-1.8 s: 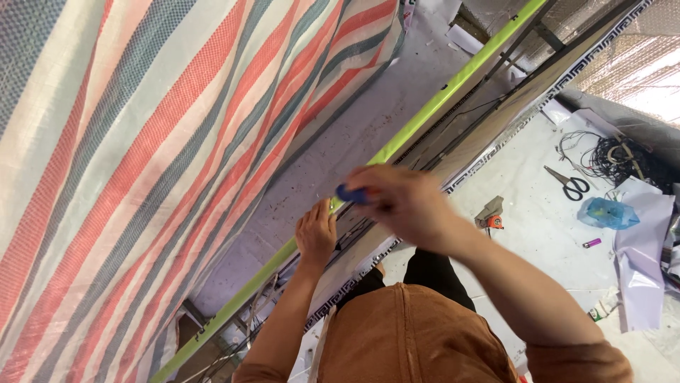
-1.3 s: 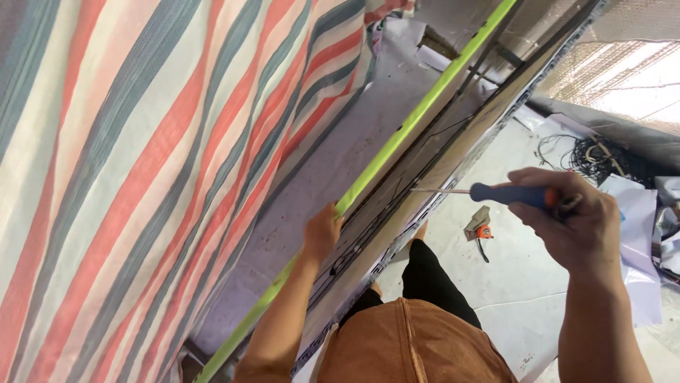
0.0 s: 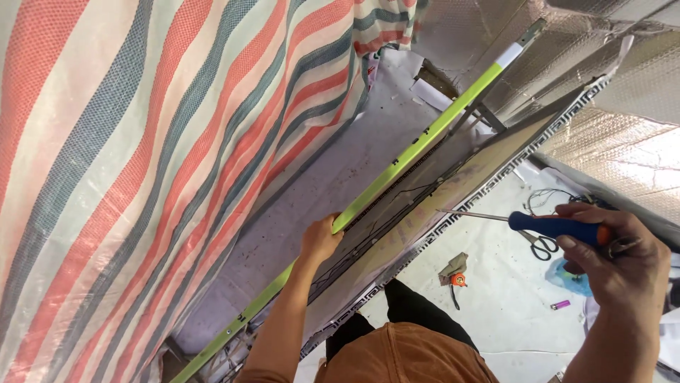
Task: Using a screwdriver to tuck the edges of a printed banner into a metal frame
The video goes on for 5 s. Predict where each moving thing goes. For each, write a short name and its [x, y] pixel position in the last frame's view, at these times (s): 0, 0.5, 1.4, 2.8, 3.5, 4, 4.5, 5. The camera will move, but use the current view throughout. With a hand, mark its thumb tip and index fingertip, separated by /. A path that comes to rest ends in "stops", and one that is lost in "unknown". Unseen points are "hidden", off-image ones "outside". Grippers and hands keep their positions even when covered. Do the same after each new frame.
blue-handled screwdriver: [531, 222] [553, 226] [548, 244] [392, 355] [382, 343] [368, 332] [378, 320] [415, 306]
left hand: [342, 232]/[340, 214] [346, 234]/[335, 202] [366, 266]/[370, 265] [325, 344]/[324, 327] [322, 344]/[318, 319] [342, 328]/[346, 302] [347, 320]/[347, 304] [345, 313]/[343, 311]
right hand: [560, 238]/[575, 222] [585, 242]/[605, 227] [585, 263]/[608, 246] [394, 319]/[399, 312] [363, 322]/[368, 309] [353, 311]/[362, 311] [361, 319]/[369, 302] [367, 300]/[366, 290]

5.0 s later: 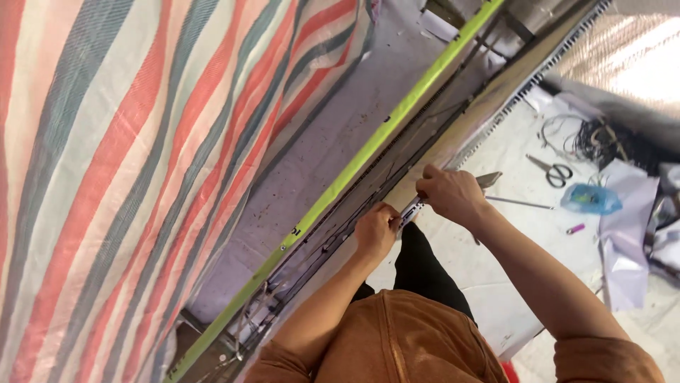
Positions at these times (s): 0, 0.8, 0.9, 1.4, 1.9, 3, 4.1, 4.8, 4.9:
blue-handled screwdriver: [480, 197] [506, 166] [509, 164] [492, 145] [492, 142] [491, 136] [455, 143] stops
left hand: [401, 221]/[397, 220] [414, 211]/[408, 212] [418, 210]/[409, 210] [421, 202]/[415, 204] [437, 190]/[424, 186] [439, 190]/[431, 190] [414, 211]/[406, 213] stops
right hand: [425, 203]/[423, 193] [451, 182]/[450, 177] [449, 181]/[449, 173] [438, 179]/[445, 173] [440, 177]/[443, 170] [450, 180]/[451, 172] [429, 190]/[432, 186] [426, 195]/[431, 188] [428, 196]/[433, 189]

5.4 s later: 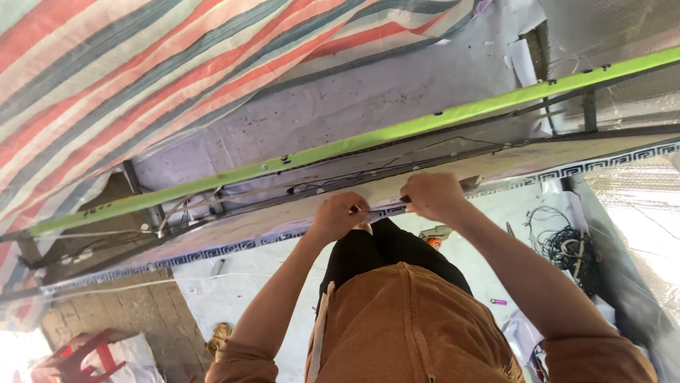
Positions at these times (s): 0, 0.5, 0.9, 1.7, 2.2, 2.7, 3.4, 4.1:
blue-handled screwdriver: [464, 185] [470, 185] [470, 191] [515, 167] [538, 163] [536, 159] [566, 157] [599, 140]
left hand: [368, 214]/[368, 206] [397, 208]/[387, 202] [399, 208]/[392, 202] [432, 206]/[426, 197] [437, 199]/[428, 197] [462, 193]/[458, 188] [465, 190]/[461, 191] [488, 179]/[481, 179]
right hand: [403, 210]/[411, 200] [404, 207]/[418, 202] [403, 205]/[421, 200] [450, 195]/[462, 191] [474, 190]/[481, 185] [471, 184]/[479, 181] [503, 185]/[506, 179] [532, 177]/[539, 171]

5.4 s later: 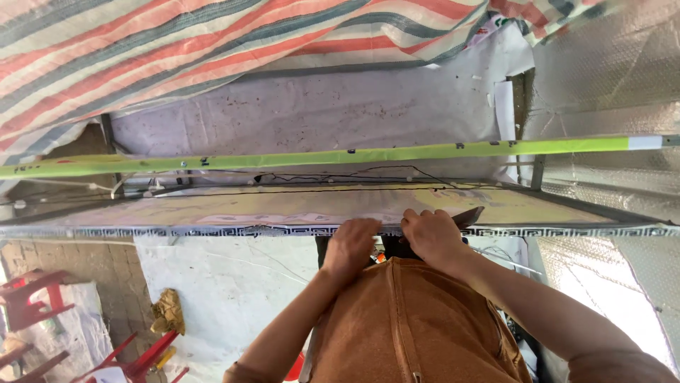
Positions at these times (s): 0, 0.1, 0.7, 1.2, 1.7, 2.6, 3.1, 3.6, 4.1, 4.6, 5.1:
blue-handled screwdriver: [463, 219] [464, 220] [448, 209] [387, 230] [266, 221] [277, 238] [260, 242] [264, 238] [246, 233] [255, 228] [210, 237]
left hand: [374, 232]/[377, 224] [382, 236]/[382, 225] [385, 235]/[380, 221] [188, 226]/[186, 218] [225, 228]/[219, 224] [212, 223]/[212, 220] [210, 234]/[209, 227] [182, 237]/[179, 225] [193, 231]/[188, 223] [149, 244]/[141, 232] [144, 234]/[144, 227]
right hand: [412, 232]/[413, 229] [412, 230]/[414, 231] [403, 223]/[407, 228] [333, 242]/[329, 221] [223, 223]/[232, 224] [237, 233]/[239, 232] [224, 233]/[224, 232] [227, 232]/[225, 231] [213, 230]/[209, 233] [220, 234]/[219, 233] [178, 235]/[172, 232]

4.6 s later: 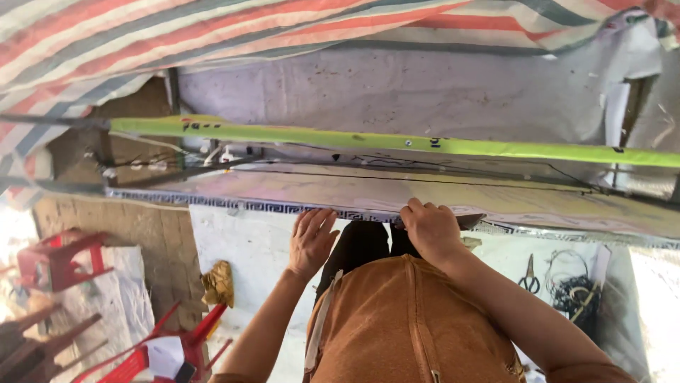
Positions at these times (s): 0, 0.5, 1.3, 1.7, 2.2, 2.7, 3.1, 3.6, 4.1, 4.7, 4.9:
blue-handled screwdriver: [465, 221] [427, 228] [395, 213] [383, 227] [385, 223] [378, 222] [350, 222] [349, 211] [291, 217] [260, 207] [268, 221]
left hand: [341, 227]/[340, 214] [338, 216]/[339, 209] [321, 208]/[317, 204] [319, 205]/[320, 202] [309, 209]/[309, 208] [283, 211]/[285, 207] [282, 209]/[283, 203] [286, 214]/[287, 203] [273, 227]/[277, 209] [235, 208]/[239, 214] [250, 223]/[252, 221]
right hand: [411, 223]/[412, 222] [376, 221]/[372, 218] [345, 208]/[347, 210] [336, 215]/[335, 210] [338, 213]/[339, 214] [332, 212]/[333, 212] [304, 210]/[307, 209] [305, 209]/[307, 211] [284, 172]/[281, 163] [272, 201]/[277, 185] [261, 223]/[274, 177]

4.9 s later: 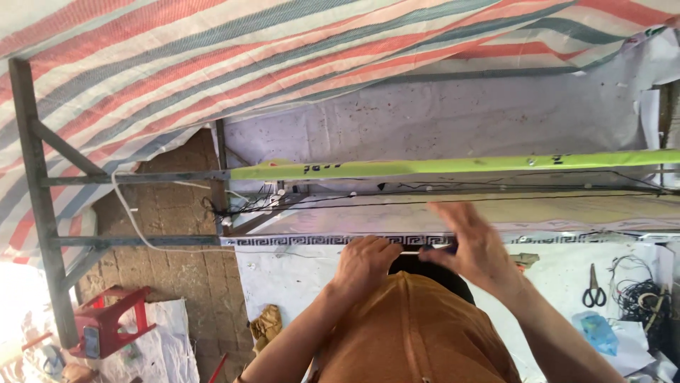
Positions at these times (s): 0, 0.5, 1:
blue-handled screwdriver: [430, 251] [465, 264] [528, 204]
left hand: [399, 256]/[397, 254] [414, 253]/[421, 255] [413, 231]/[421, 216]
right hand: [421, 254]/[431, 207] [479, 265]/[483, 244] [522, 219]/[528, 215]

